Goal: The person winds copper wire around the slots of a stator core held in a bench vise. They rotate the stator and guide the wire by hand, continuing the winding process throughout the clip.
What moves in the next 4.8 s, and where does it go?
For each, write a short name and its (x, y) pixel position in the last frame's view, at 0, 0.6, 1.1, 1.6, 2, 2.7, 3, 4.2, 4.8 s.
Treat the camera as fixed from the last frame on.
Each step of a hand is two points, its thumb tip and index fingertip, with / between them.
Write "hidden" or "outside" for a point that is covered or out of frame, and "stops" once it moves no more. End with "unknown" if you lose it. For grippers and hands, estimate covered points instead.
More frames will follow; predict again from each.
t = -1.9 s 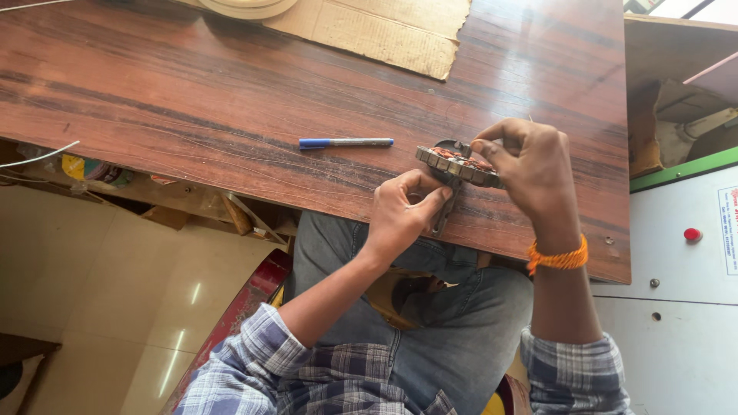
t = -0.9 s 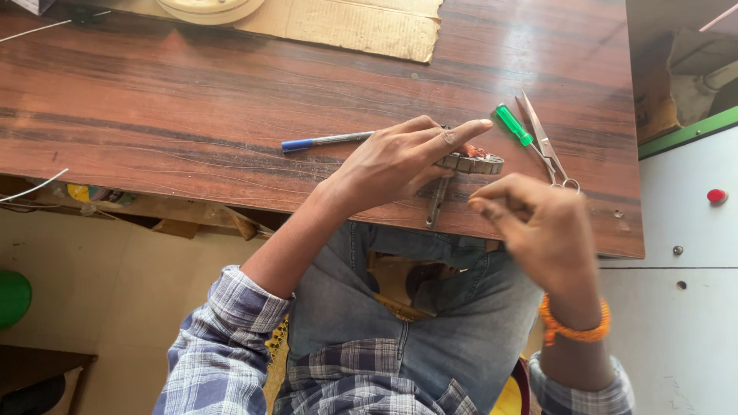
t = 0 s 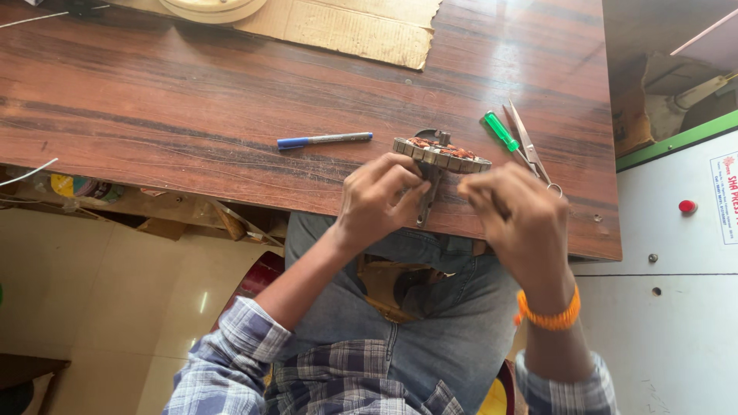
thin copper wire: (457, 187) (443, 140) (449, 136) (498, 148) (478, 175) (452, 197) (444, 202) (441, 215) (457, 209)
left hand: (426, 188)/(412, 186) (433, 182)/(430, 186) (429, 180)/(424, 180) (450, 182)/(458, 148) (438, 175)/(471, 120) (441, 175)/(464, 150) (438, 172)/(460, 151) (416, 204)/(437, 188) (427, 206)/(430, 196)
right hand: (463, 188)/(470, 185) (451, 136)/(450, 132) (460, 130)/(463, 128) (510, 144)/(511, 144) (495, 186)/(494, 181) (454, 207)/(455, 199) (452, 212)/(449, 206) (455, 231)/(445, 217) (476, 222)/(471, 205)

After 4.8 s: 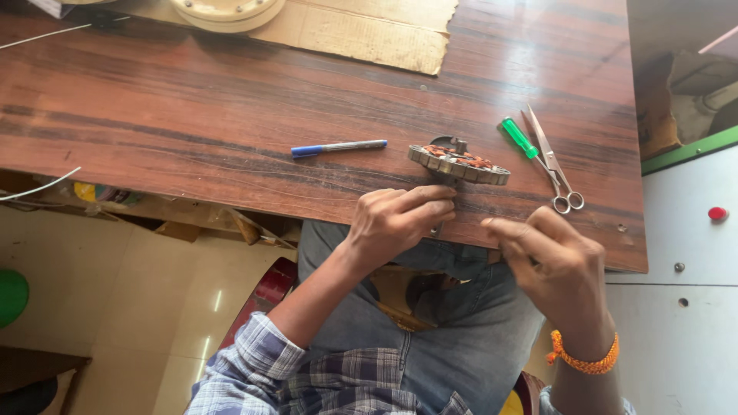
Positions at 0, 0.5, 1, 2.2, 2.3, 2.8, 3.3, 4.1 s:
thin copper wire: (474, 220) (455, 149) (480, 139) (455, 208) (452, 210) (449, 214) (445, 221) (447, 224)
left hand: (442, 216)/(446, 207) (442, 193)/(441, 195) (444, 181)/(444, 183) (453, 182)/(471, 147) (454, 183)/(471, 150) (452, 183)/(467, 145) (446, 207)/(465, 187) (435, 193)/(456, 185)
right hand: (493, 234)/(489, 217) (471, 145)/(466, 134) (487, 133)/(488, 130) (465, 220)/(459, 213) (464, 225)/(456, 219) (458, 222)/(452, 215) (458, 232)/(455, 225) (459, 231)/(454, 225)

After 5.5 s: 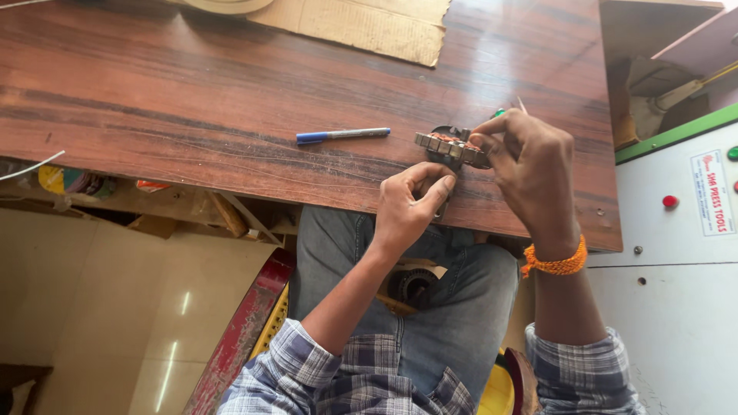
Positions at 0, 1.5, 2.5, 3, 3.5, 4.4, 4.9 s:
stator core with copper windings: (454, 150) (471, 156) (459, 153) (465, 151) (474, 156) (469, 158) (463, 152)
thin copper wire: (468, 141) (458, 192) (466, 134) (499, 148) (490, 168) (458, 190) (467, 204)
left hand: (449, 180)/(450, 179) (458, 171)/(477, 143) (449, 176)/(446, 182) (459, 166)/(452, 157) (457, 173)/(506, 120) (456, 166)/(497, 137) (439, 196)/(440, 186)
right hand: (480, 134)/(483, 131) (463, 200)/(466, 197) (471, 131)/(469, 130) (511, 144)/(510, 143) (504, 186)/(502, 179) (466, 203)/(459, 197) (477, 210)/(475, 202)

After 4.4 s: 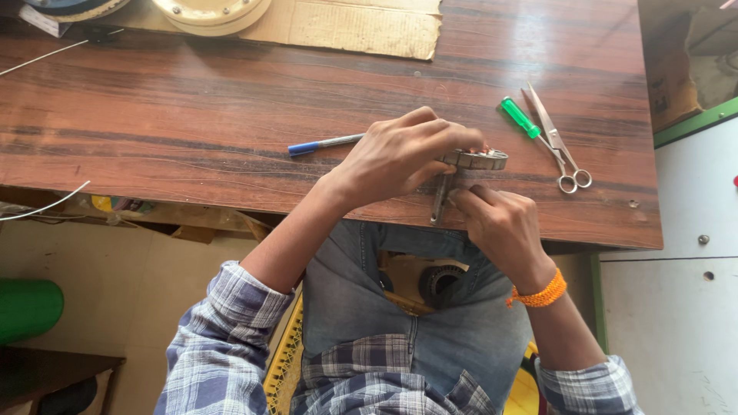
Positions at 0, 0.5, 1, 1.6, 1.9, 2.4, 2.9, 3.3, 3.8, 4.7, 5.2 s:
stator core with copper windings: (461, 158) (455, 152) (445, 150) (452, 152) (465, 159) (462, 158) (462, 157) (449, 149) (455, 151) (464, 156) (461, 155)
thin copper wire: (454, 191) (456, 209) (451, 137) (507, 139) (532, 143) (459, 202) (447, 214) (457, 174) (461, 133) (479, 172) (472, 175)
left hand: (448, 167)/(485, 135) (433, 199)/(431, 190) (437, 183)/(434, 190) (447, 166)/(432, 160) (450, 166)/(488, 118) (447, 166)/(484, 115) (431, 186)/(461, 179) (441, 194)/(433, 184) (452, 171)/(451, 175) (449, 172)/(480, 103) (448, 167)/(481, 104)
right hand: (464, 205)/(455, 199) (469, 215)/(464, 207) (460, 132)/(461, 128) (519, 135)/(522, 135) (550, 138)/(548, 135) (469, 215)/(462, 207) (456, 228)/(449, 220) (468, 175)/(469, 171) (470, 125)/(470, 122) (488, 181)/(486, 176) (481, 187)/(476, 178)

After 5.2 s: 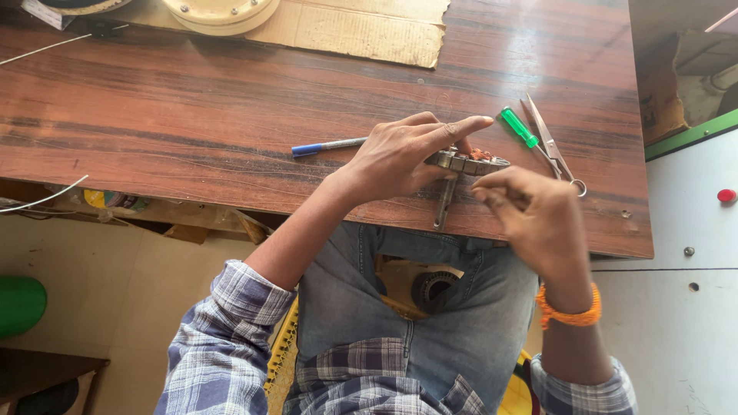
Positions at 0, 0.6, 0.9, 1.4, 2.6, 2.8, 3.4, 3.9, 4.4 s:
thin copper wire: (474, 181) (448, 211) (483, 223) (461, 148) (510, 159) (482, 171) (452, 201) (448, 207) (446, 208)
left hand: (450, 172)/(485, 113) (436, 183)/(470, 181) (449, 203)/(441, 190) (442, 184)/(431, 181) (453, 178)/(481, 114) (446, 175)/(477, 118) (451, 179)/(471, 150) (447, 177)/(468, 149) (429, 195)/(461, 193)
right hand: (482, 192)/(478, 184) (454, 221)/(449, 213) (490, 224)/(493, 218) (470, 142)/(475, 139) (525, 155)/(524, 151) (497, 178)/(496, 170) (456, 209)/(460, 206) (457, 214)/(453, 208) (457, 216)/(454, 209)

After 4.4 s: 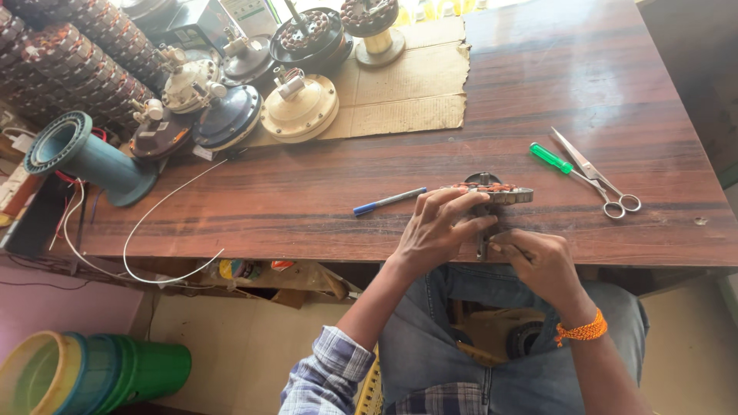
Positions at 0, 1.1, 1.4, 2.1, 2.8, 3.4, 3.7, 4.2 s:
stator core with copper windings: (489, 194) (473, 194) (481, 193) (487, 194) (487, 195) (482, 194) (474, 194) (484, 194)
thin copper wire: (490, 240) (477, 190) (481, 173) (522, 181) (491, 232) (492, 229) (476, 180) (503, 171)
left hand: (469, 230)/(494, 222) (473, 215)/(466, 216) (474, 212)/(469, 214) (486, 212)/(481, 154) (483, 211)/(494, 170) (483, 230)/(474, 224) (472, 215)/(469, 221) (478, 208)/(473, 213)
right hand: (502, 246)/(498, 239) (482, 185)/(485, 180) (487, 163)/(487, 159) (534, 175)/(532, 172) (498, 240)/(497, 235) (501, 229)/(503, 223) (481, 175)/(482, 170) (509, 166)/(511, 162)

